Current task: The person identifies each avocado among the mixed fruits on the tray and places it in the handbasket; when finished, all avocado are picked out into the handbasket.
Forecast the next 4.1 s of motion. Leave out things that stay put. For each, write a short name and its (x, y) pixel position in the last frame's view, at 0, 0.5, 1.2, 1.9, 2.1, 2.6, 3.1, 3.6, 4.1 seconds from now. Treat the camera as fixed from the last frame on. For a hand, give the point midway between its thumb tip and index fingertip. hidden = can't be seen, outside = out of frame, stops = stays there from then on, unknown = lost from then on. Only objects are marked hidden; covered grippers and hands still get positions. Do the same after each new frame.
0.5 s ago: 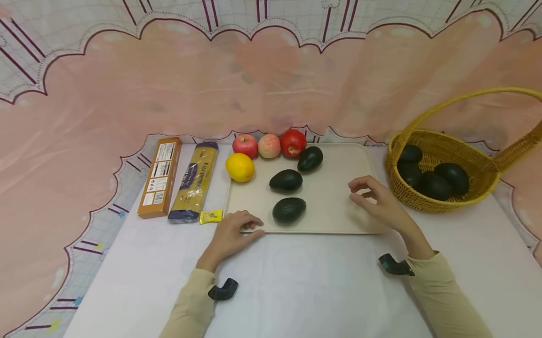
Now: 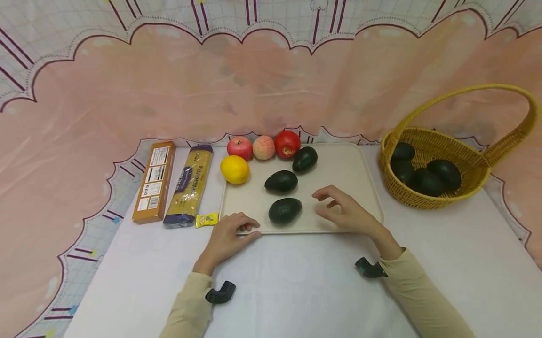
dark green avocado: (285, 210) (285, 210) (284, 217) (301, 207) (312, 198) (337, 185) (357, 173) (377, 163) (405, 152)
right hand: (310, 205) (288, 211) (277, 218) (294, 208) (305, 199) (329, 186) (350, 172) (373, 162) (402, 152)

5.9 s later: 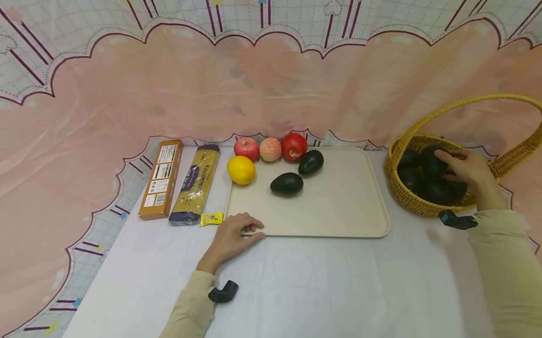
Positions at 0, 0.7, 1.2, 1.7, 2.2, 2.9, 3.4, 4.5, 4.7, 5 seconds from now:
right hand: (437, 152) (435, 155) (429, 160) (430, 158) (426, 160) (392, 164) (352, 172) (285, 185) (280, 185) (280, 187)

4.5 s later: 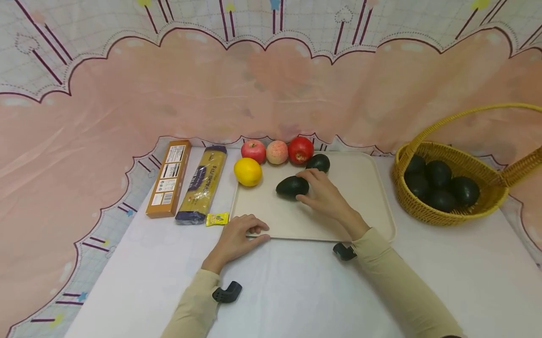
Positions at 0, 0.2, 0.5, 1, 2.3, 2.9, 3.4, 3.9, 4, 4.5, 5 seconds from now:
dark green tapered avocado: (292, 188) (292, 188) (292, 189) (296, 189) (341, 184) (375, 174) (399, 173) (422, 179) (426, 181) (433, 191) (431, 189)
right hand: (291, 188) (286, 188) (286, 190) (293, 190) (338, 182) (373, 172) (396, 170) (420, 174) (424, 175) (431, 185) (424, 181)

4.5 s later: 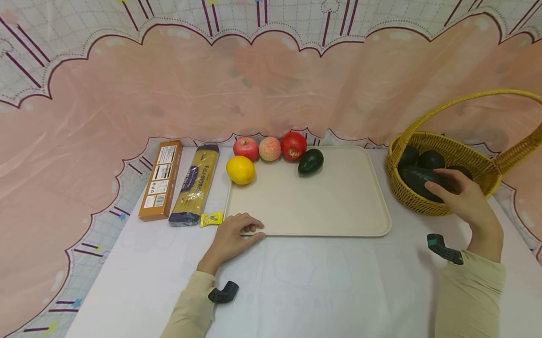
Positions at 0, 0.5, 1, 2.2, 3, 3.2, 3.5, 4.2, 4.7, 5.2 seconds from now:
right hand: (424, 177) (417, 173) (414, 181) (411, 179) (393, 167) (381, 167) (358, 165) (325, 160) (310, 156) (309, 157)

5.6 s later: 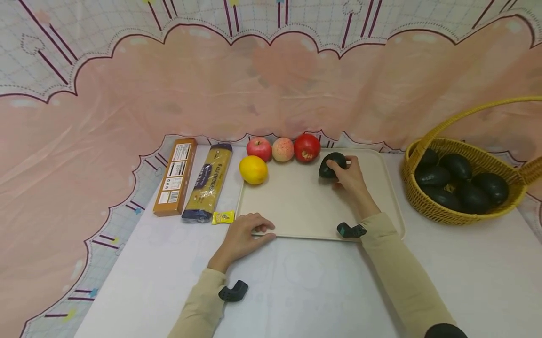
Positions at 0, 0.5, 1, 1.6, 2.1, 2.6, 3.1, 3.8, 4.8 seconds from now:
dark green avocado: (332, 166) (340, 165) (350, 168) (367, 174) (388, 173) (411, 174) (435, 175) (469, 173) hidden
right hand: (330, 159) (337, 158) (346, 161) (364, 167) (384, 166) (410, 166) (435, 168) (468, 170) unknown

